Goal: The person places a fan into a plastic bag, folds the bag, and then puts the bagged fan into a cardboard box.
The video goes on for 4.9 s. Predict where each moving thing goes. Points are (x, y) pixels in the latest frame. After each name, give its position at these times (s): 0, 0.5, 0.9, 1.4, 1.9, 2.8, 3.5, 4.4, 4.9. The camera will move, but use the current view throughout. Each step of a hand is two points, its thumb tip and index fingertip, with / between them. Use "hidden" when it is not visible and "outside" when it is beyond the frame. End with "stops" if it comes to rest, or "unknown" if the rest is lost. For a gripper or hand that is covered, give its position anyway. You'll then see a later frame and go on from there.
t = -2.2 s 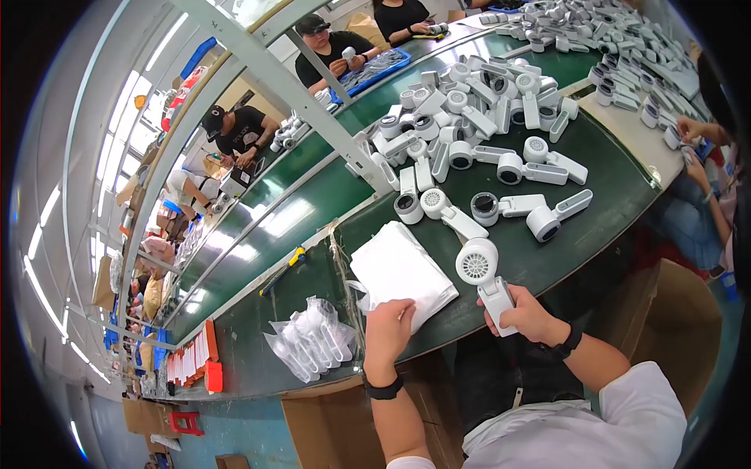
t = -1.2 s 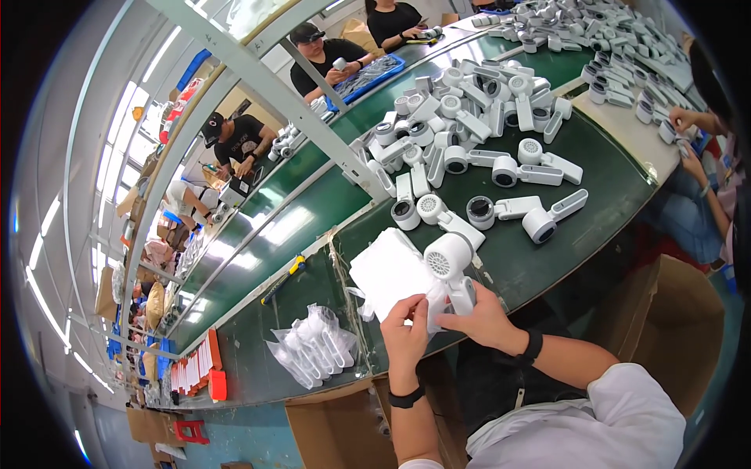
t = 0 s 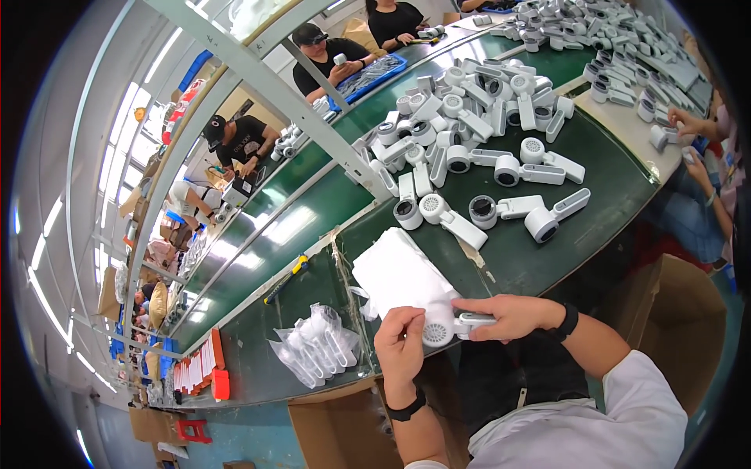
white handheld fan: (453, 325) (455, 278) (433, 303) (354, 344) (284, 375) (287, 368) (282, 364) stops
clear plastic bag: (427, 307) (452, 275) (430, 301) (359, 341) (282, 374) (285, 367) (281, 363) stops
left hand: (422, 314)/(422, 311) (481, 331)/(481, 327) (461, 324)/(451, 300) (379, 359)/(362, 346) (296, 387)/(289, 391) (301, 386)/(295, 385) (302, 361)/(282, 368) (333, 347)/(302, 355) (339, 339)/(298, 353)
right hand: (475, 336)/(454, 301) (464, 300)/(472, 261) (459, 312)/(458, 290) (467, 326)/(466, 323) (468, 317)/(469, 314) stops

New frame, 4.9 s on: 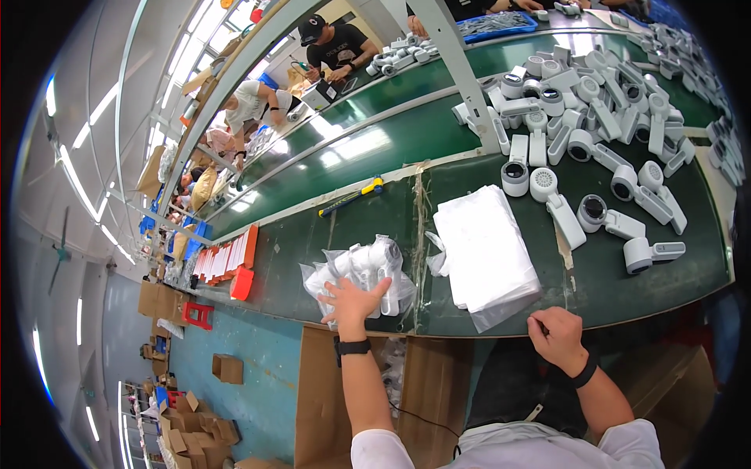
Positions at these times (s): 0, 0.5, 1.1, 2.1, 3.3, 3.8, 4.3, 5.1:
white handheld fan: (318, 284) (317, 285) (315, 287) (275, 324) hidden hidden hidden hidden
clear plastic bag: (317, 283) (316, 284) (314, 286) (273, 324) hidden hidden hidden hidden
bunch of bagged white fans: (361, 277) (356, 275) (350, 274) (309, 308) (405, 414) (435, 424) (439, 432) hidden
right hand: (535, 317)/(537, 319) (534, 318)/(537, 319) (534, 319)/(536, 320) (536, 318)/(537, 319) (404, 340)/(385, 324) (413, 344)/(390, 323) (408, 346)/(386, 323) (388, 380)/(385, 364)

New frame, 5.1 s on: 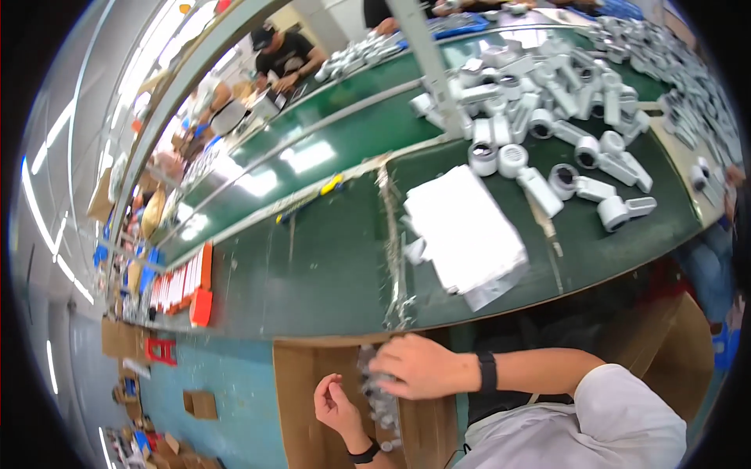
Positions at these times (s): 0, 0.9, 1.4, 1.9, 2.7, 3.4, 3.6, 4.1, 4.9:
white handheld fan: (623, 211) (611, 214) (561, 252) (539, 229) (553, 310) (536, 248) (538, 249) (510, 264) (337, 275)
clear plastic bag: hidden (471, 227) (485, 243) (490, 252) (519, 267) (536, 243) (532, 248) (516, 260) (337, 274)
left hand: (330, 383)/(331, 377) (485, 289)/(487, 275) (496, 269)/(493, 265) (483, 280)/(479, 274) (504, 257)/(504, 253) (550, 296)/(550, 288) (535, 306)/(536, 301) (505, 293)/(507, 267) (347, 290)/(326, 293)
right hand: (385, 385)/(378, 368) (630, 229)/(628, 211) (540, 297)/(546, 263) (518, 266)/(525, 247) (565, 320)/(555, 256) (538, 271)/(545, 233) (538, 269)/(538, 235) (549, 255)/(552, 238) (552, 271)/(547, 265)

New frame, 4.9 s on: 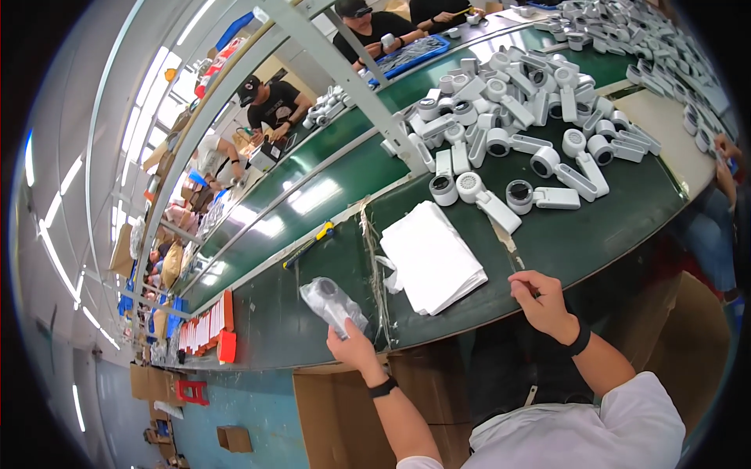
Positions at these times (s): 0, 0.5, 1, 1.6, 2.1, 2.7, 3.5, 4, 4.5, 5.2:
white handheld fan: (333, 308) (352, 302) (355, 299) (381, 290) stops
clear plastic bag: (333, 307) (352, 301) (355, 298) (382, 289) stops
white handheld fan: (539, 197) (539, 197) (534, 198) (543, 217) (514, 253) (499, 257) (513, 301) (487, 301) (492, 275) (348, 323)
clear plastic bag: hidden hidden hidden (434, 252) (434, 259) (458, 276) (465, 284) (466, 290) (492, 277) (359, 322)
left hand: (345, 319)/(328, 324) (367, 331)/(340, 324) (357, 329)/(351, 334) (447, 291)/(438, 279) (437, 283)/(432, 282) (460, 289)/(457, 287) (452, 283)/(454, 282) (464, 299)/(462, 293) (495, 323)/(492, 315) (374, 341)/(364, 329)
right hand: (516, 284)/(512, 279) (559, 243)/(555, 237) (545, 219)/(544, 190) (550, 239)/(545, 225) (517, 282)/(515, 267) (487, 299)/(492, 275) (523, 321)/(512, 277) (502, 319)/(489, 287) (497, 290)/(499, 257) (488, 311)/(490, 311)

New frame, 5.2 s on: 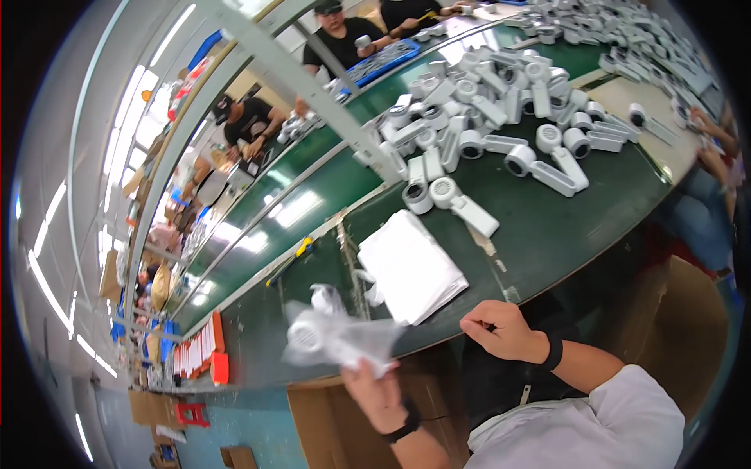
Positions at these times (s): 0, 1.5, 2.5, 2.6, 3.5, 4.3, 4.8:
clear plastic bag: (341, 340) (319, 331) stops
white handheld fan: (536, 170) (502, 272) (502, 279) (502, 279) (505, 277) (471, 280) (470, 270)
clear plastic bag: hidden (412, 264) (412, 264) (412, 264) (412, 265) (429, 282) (433, 291)
left hand: (358, 358)/(348, 346) (435, 303)/(425, 293) (427, 296)/(424, 293) (425, 295)/(423, 292) (424, 292)/(422, 290) (442, 288)/(439, 283) (415, 294)/(424, 292)
right hand: (469, 321)/(471, 320) (510, 295)/(500, 278) (507, 292)/(502, 277) (506, 291)/(502, 277) (509, 291)/(505, 275) (469, 303)/(480, 274) (469, 287)/(477, 266)

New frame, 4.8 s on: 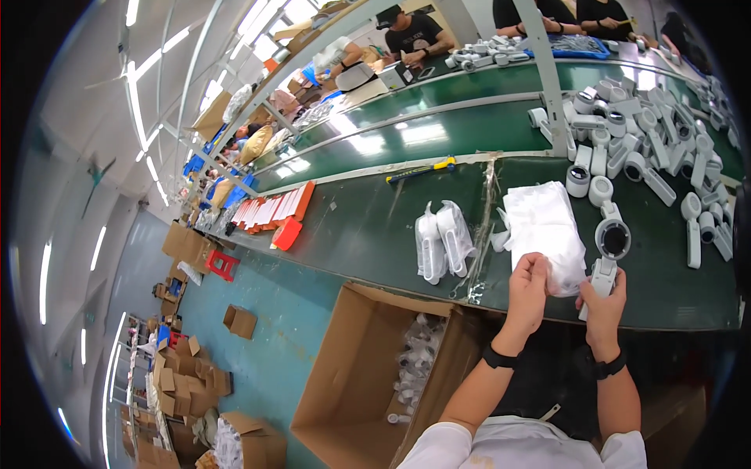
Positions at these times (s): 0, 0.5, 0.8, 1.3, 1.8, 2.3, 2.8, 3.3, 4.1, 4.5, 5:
white handheld fan: (606, 264) (616, 299) (589, 310) (583, 279) (582, 278) (459, 260) (402, 246) (413, 250) stops
clear plastic bag: (560, 265) (567, 270) (578, 276) (582, 274) (580, 282) (466, 263) (401, 245) (412, 248) stops
white handheld fan: (607, 204) (607, 204) (607, 204) (607, 204) (607, 204) (607, 204) (607, 204) (603, 207) (608, 264) (594, 269) (604, 257)
clear plastic bag: hidden hidden hidden hidden hidden hidden hidden (547, 230) (550, 234) (559, 271) (561, 280)
left hand: (543, 259)/(549, 262) (550, 259)/(550, 262) (560, 269)/(560, 268) (584, 306)/(581, 302) (566, 307)/(565, 285) (461, 287)/(457, 272) (405, 267)/(387, 262) (548, 268)/(543, 258) (548, 257)/(546, 253) (557, 280)/(557, 280) (561, 284)/(560, 278)
right hand: (586, 281)/(600, 267) (606, 324)/(615, 292) (591, 337)/(598, 281) (576, 306)/(587, 272) (575, 304)/(593, 270) (584, 301)/(581, 297) (594, 286)/(594, 283) (607, 242)/(621, 216) (590, 301)/(594, 285) (568, 301)/(575, 286) (592, 285)/(600, 274)

